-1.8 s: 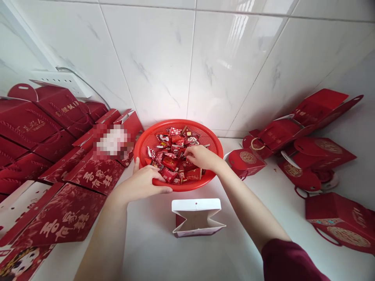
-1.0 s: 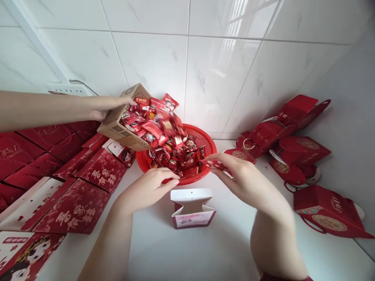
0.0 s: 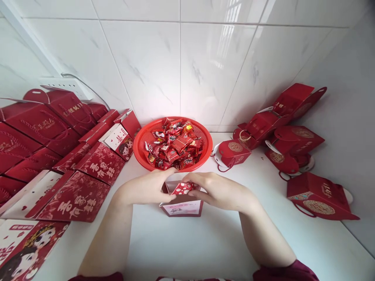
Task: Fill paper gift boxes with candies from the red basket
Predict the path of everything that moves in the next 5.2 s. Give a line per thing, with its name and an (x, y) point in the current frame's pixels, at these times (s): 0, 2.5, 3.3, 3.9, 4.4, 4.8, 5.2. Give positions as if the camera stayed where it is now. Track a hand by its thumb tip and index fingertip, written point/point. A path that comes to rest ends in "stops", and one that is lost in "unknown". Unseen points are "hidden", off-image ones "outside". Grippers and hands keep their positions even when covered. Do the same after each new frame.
red candy packet with white spots: (183, 188) (185, 202) stops
left hand: (180, 197)/(180, 183) (144, 170)/(144, 160) (149, 170)/(149, 164) (149, 170)/(148, 163) (154, 160)/(152, 156) (171, 150)/(171, 149) (170, 150)/(169, 140)
right hand: (192, 193)/(179, 188) (189, 162)/(188, 160) (182, 139)/(183, 137) (180, 148)/(175, 141) (185, 143)/(186, 137) (185, 148)/(186, 142) (187, 148)/(187, 143)

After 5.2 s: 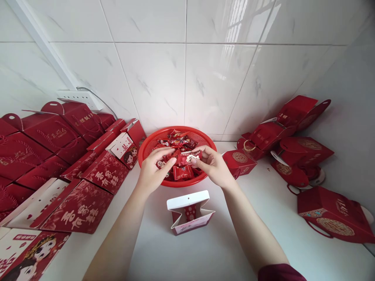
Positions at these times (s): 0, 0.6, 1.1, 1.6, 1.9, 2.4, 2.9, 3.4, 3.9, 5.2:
red gift box with pink picture: (190, 214) (190, 214) (190, 214) (193, 217) (198, 232) (197, 231) (191, 220) (192, 221) (190, 208) (186, 213)
red and white cartoon candy packet: (187, 158) (187, 168) (197, 176) (191, 197) (198, 207) (194, 221) hidden hidden hidden (181, 215)
left hand: (176, 160)/(175, 150) (180, 173)/(182, 171) (185, 180)/(187, 173) (192, 224)/(201, 202) (197, 246)/(203, 209) (194, 246)/(200, 212) (192, 237)/(197, 210) (182, 238)/(188, 217) (178, 231)/(182, 208) (159, 160)/(161, 158)
right hand: (193, 159)/(192, 153) (191, 175)/(189, 169) (203, 182)/(200, 176) (204, 208)/(201, 203) (211, 217)/(209, 211) (208, 219)/(202, 222) (203, 222)/(204, 235) (170, 228)/(170, 232) unknown

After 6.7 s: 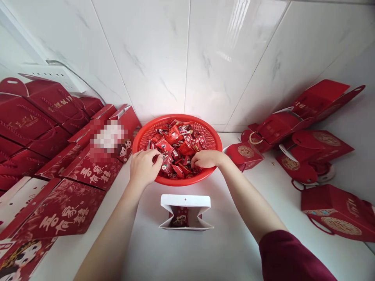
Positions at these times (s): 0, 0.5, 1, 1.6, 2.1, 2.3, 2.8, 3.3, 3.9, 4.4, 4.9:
red gift box with pink picture: (185, 214) (185, 214) (185, 214) (185, 214) (185, 214) (185, 214) (185, 214) (185, 214) (189, 215) (196, 227) (196, 226)
red candy packet with dark center: hidden hidden hidden hidden (187, 154) (186, 147) (177, 171) (180, 179) (206, 191) (206, 211) (211, 269)
left hand: (161, 156)/(162, 158) (161, 156)/(162, 159) (161, 155)/(162, 159) (161, 156)/(162, 159) (161, 156)/(162, 158) (165, 157)/(167, 157) (181, 182)/(184, 177) (173, 175)/(177, 190) (185, 222)/(191, 215) (188, 250)/(193, 220) (187, 249)/(194, 220)
right hand: (198, 165)/(194, 171) (187, 173)/(185, 174) (188, 165)/(184, 171) (194, 164)/(188, 163) (183, 159)/(185, 158) (182, 151)/(191, 152) (181, 193)/(185, 185) (183, 199)/(197, 191) (209, 206)/(204, 194) (212, 226)/(204, 213) (206, 215)/(189, 228)

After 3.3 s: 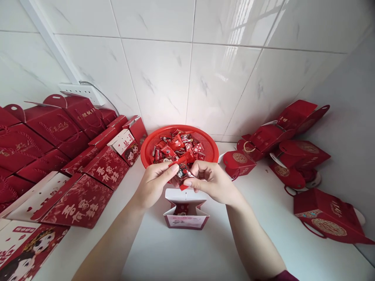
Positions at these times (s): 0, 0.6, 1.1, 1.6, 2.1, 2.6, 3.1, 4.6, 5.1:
red gift box with pink picture: (186, 212) (190, 211) (196, 224) (196, 222) (195, 218) (196, 217) (192, 218) (189, 199) (190, 199)
red candy packet with dark center: (183, 172) (203, 182) (204, 199) (207, 245) (221, 272) (210, 276) hidden hidden hidden
left hand: (178, 166)/(180, 180) (186, 209)/(191, 203) (188, 233)/(192, 209) (188, 231)/(194, 209) (184, 225)/(198, 212) (187, 229)/(192, 216) (188, 208)/(195, 204) (186, 195)/(195, 190) (190, 195)/(191, 194)
right hand: (185, 183)/(196, 180) (205, 190)/(201, 180) (207, 205)/(201, 195) (203, 200)/(189, 209) outside/(220, 267) (225, 269)/(204, 272) (216, 218)/(205, 208) (209, 199)/(195, 193) (208, 193)/(197, 187)

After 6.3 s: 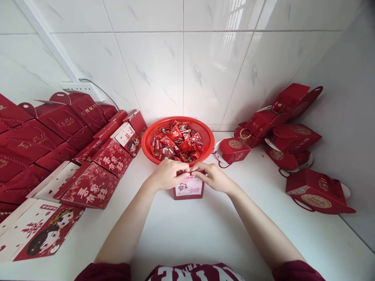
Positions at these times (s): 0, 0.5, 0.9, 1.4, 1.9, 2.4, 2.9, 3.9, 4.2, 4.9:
red gift box with pink picture: (189, 186) (188, 186) (186, 190) (189, 194) (191, 202) (190, 196) (188, 201) (62, 235) (65, 234) (59, 227)
left hand: (188, 173)/(185, 178) (187, 171)/(181, 179) (178, 172)/(187, 177) (199, 189)/(188, 185) (189, 193)/(189, 177) (185, 189)/(189, 177) (186, 191)/(185, 199) (40, 234)/(37, 231) (54, 231)/(34, 231) (62, 217)/outside
right hand: (194, 173)/(191, 174) (193, 173)/(192, 176) (198, 181)/(199, 191) (205, 185)/(208, 194) (202, 185)/(203, 177) (199, 184)/(193, 180) (196, 188)/(195, 190) (220, 173)/(218, 173) (219, 174)/(219, 174) (236, 168)/(233, 165)

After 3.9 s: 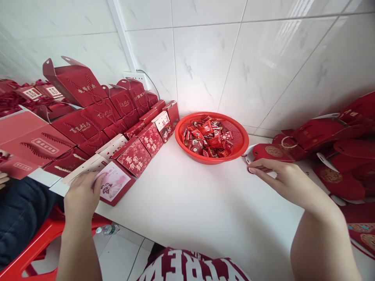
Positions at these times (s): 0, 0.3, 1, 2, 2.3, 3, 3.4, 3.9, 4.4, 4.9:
small red gift box with cord handle: (271, 155) (271, 155) (271, 155) (265, 151) (268, 151) (231, 187) (228, 186) (230, 187) (215, 183) (214, 182)
left hand: (104, 176)/(101, 174) (111, 177)/(100, 173) (121, 166)/(93, 148) (208, 162)/(215, 157) (207, 163)/(214, 157) (221, 170)/(226, 170) (223, 179)/(215, 186) (224, 179)/(209, 187) (203, 172)/(201, 178) (202, 173)/(200, 180)
right hand: (253, 169)/(250, 170) (252, 170)/(250, 171) (276, 167)/(270, 165) (269, 152)/(265, 156) (259, 158)/(258, 156) (250, 166)/(241, 166) (232, 181)/(237, 190) (235, 175)/(243, 187) (230, 178)/(246, 191) (230, 178)/(238, 190)

